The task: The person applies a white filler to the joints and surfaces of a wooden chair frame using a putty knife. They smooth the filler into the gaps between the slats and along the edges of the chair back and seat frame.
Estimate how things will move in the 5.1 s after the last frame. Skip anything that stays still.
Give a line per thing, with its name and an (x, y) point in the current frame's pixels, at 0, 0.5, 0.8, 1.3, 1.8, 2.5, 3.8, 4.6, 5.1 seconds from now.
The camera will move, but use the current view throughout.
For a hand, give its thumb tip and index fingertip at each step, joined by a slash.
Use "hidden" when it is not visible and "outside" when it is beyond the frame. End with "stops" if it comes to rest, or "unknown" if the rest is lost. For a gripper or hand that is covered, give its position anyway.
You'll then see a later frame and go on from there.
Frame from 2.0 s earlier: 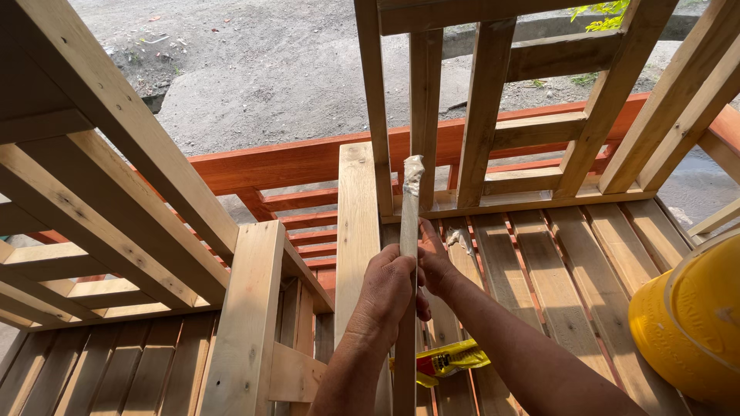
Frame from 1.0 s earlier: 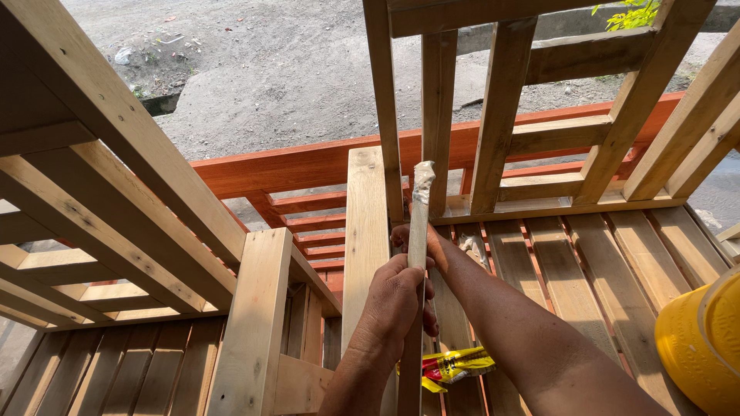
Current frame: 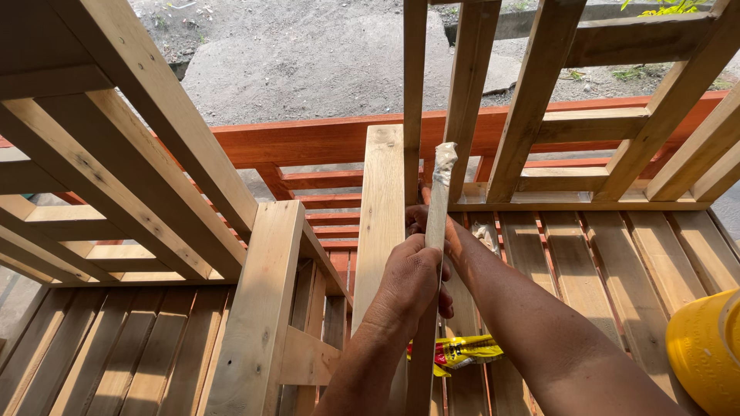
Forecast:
right hand: (421, 188)/(403, 215) (409, 211)/(417, 185) (415, 202)/(415, 193) (422, 197)/(416, 196) (405, 210)/(403, 211) (416, 216)/(416, 206) (424, 185)/(410, 219) (426, 222)/(414, 237) (425, 223)/(411, 229)

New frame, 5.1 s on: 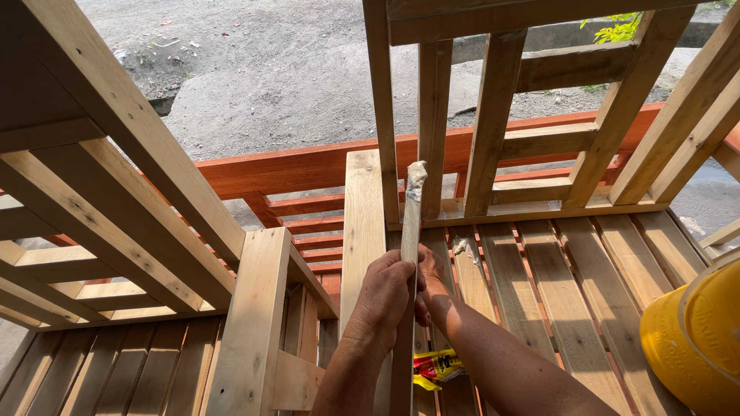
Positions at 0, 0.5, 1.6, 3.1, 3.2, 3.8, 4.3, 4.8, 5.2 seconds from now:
left hand: (410, 268)/(422, 262) (401, 270)/(411, 272) (400, 268)/(410, 274) (402, 269)/(411, 275) (402, 269)/(412, 274) (400, 268)/(413, 269) (398, 264)/(416, 262) (409, 262)/(424, 262) (419, 270)/(432, 270)
right hand: (412, 240)/(398, 247) (396, 241)/(404, 252) (395, 256)/(408, 244) (403, 274)/(413, 234) (403, 276)/(411, 246) (404, 262)/(412, 234) (410, 256)/(436, 242) (475, 259)/(465, 241) (476, 261)/(460, 249)

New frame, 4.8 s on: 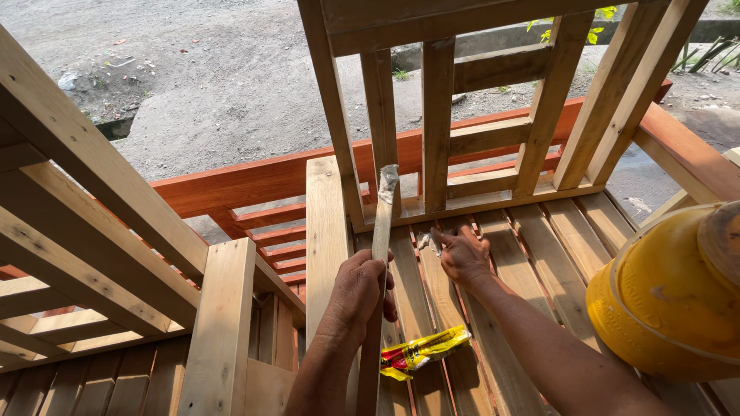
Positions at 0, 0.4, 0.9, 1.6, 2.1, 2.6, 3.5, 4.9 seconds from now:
long flat putty knife with filler on its tip: (379, 258) (391, 260) (388, 266) (448, 261) (439, 265) (436, 264) stops
left hand: (378, 262)/(393, 260) (388, 269)/(402, 267) (385, 274)/(398, 271) (444, 270)/(451, 278) (434, 276)/(441, 282) (432, 274)/(439, 281) (432, 270)/(439, 278) (431, 268)/(440, 275)
right hand: (446, 255)/(435, 238) (447, 256)/(431, 246) (524, 221)/(525, 201) (560, 218)/(566, 203) (519, 211)/(514, 196) (515, 211)/(516, 183) (507, 222)/(510, 204) (501, 228)/(506, 214)

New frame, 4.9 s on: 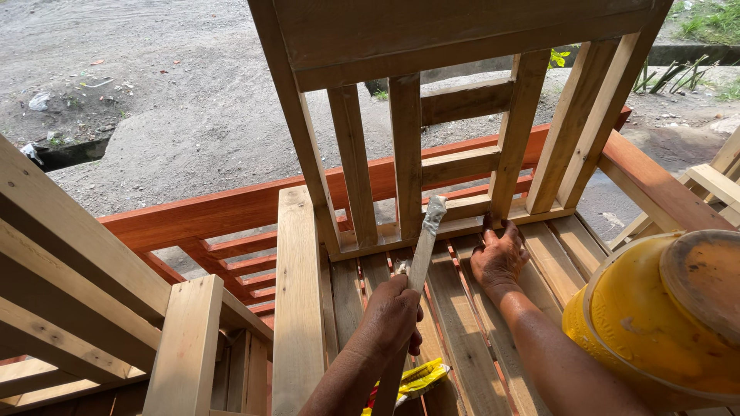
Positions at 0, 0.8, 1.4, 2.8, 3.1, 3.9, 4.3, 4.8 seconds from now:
long flat putty knife with filler on its tip: (415, 285) (412, 284) (415, 284) (411, 281) (408, 280) (409, 281) (409, 279) (402, 276)
right hand: (481, 249)/(485, 234) (476, 243)/(486, 225) (482, 233)/(496, 197) (481, 249)/(487, 247) (482, 244)/(489, 242) (468, 259)/(481, 248) (473, 243)/(480, 242) (438, 261)/(439, 252)

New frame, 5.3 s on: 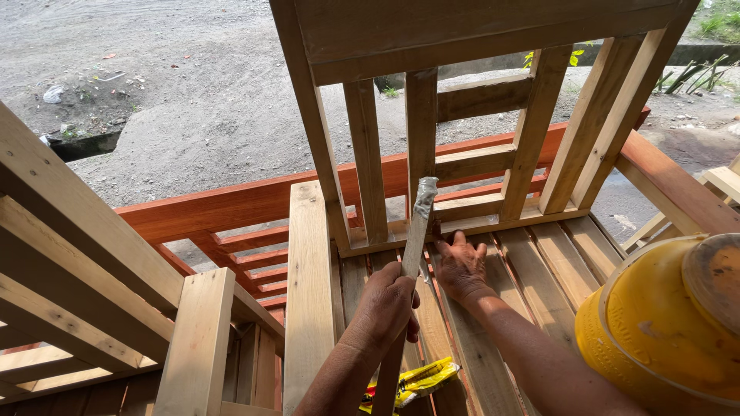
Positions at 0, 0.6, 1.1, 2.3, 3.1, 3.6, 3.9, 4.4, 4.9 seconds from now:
long flat putty knife with filler on its tip: (409, 272) (406, 271) (410, 271) (425, 276) (424, 275) (431, 279) (429, 278) (429, 279) (435, 282)
left hand: (408, 281)/(414, 291) (404, 280)/(412, 288) (406, 281)/(415, 288) (420, 286)/(427, 297) (418, 284)/(426, 291) (426, 289)/(432, 297) (425, 289)/(431, 296) (424, 289)/(430, 297) (431, 288)/(437, 300)
right hand: (440, 257)/(432, 241) (431, 267)/(414, 260) (461, 248)/(454, 230) (493, 224)/(492, 195) (492, 220)/(504, 198) (507, 196)/(516, 153) (503, 206)/(510, 171) (506, 201)/(510, 172) (494, 205)/(505, 178)

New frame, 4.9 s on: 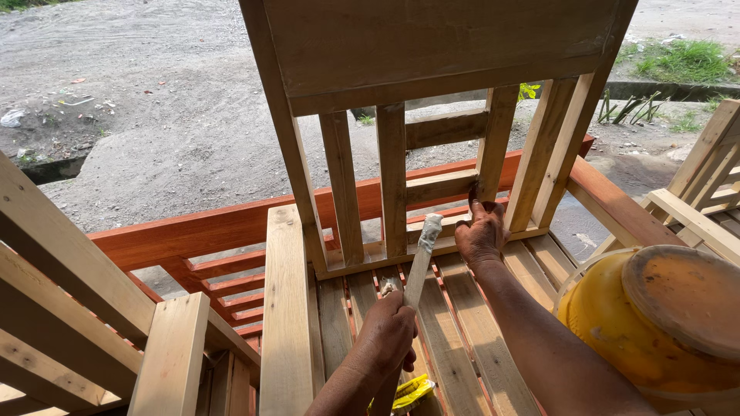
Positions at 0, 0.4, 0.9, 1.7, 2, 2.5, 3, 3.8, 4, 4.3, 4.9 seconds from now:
right hand: (465, 227)/(474, 201) (451, 230)/(470, 209) (461, 225)/(479, 197) (463, 220)/(472, 196) (459, 229)/(467, 213) (463, 233)/(469, 195) (470, 233)/(478, 209) (466, 215)/(474, 172) (469, 212)/(461, 178) (477, 209)/(471, 162) (476, 211)/(462, 176)

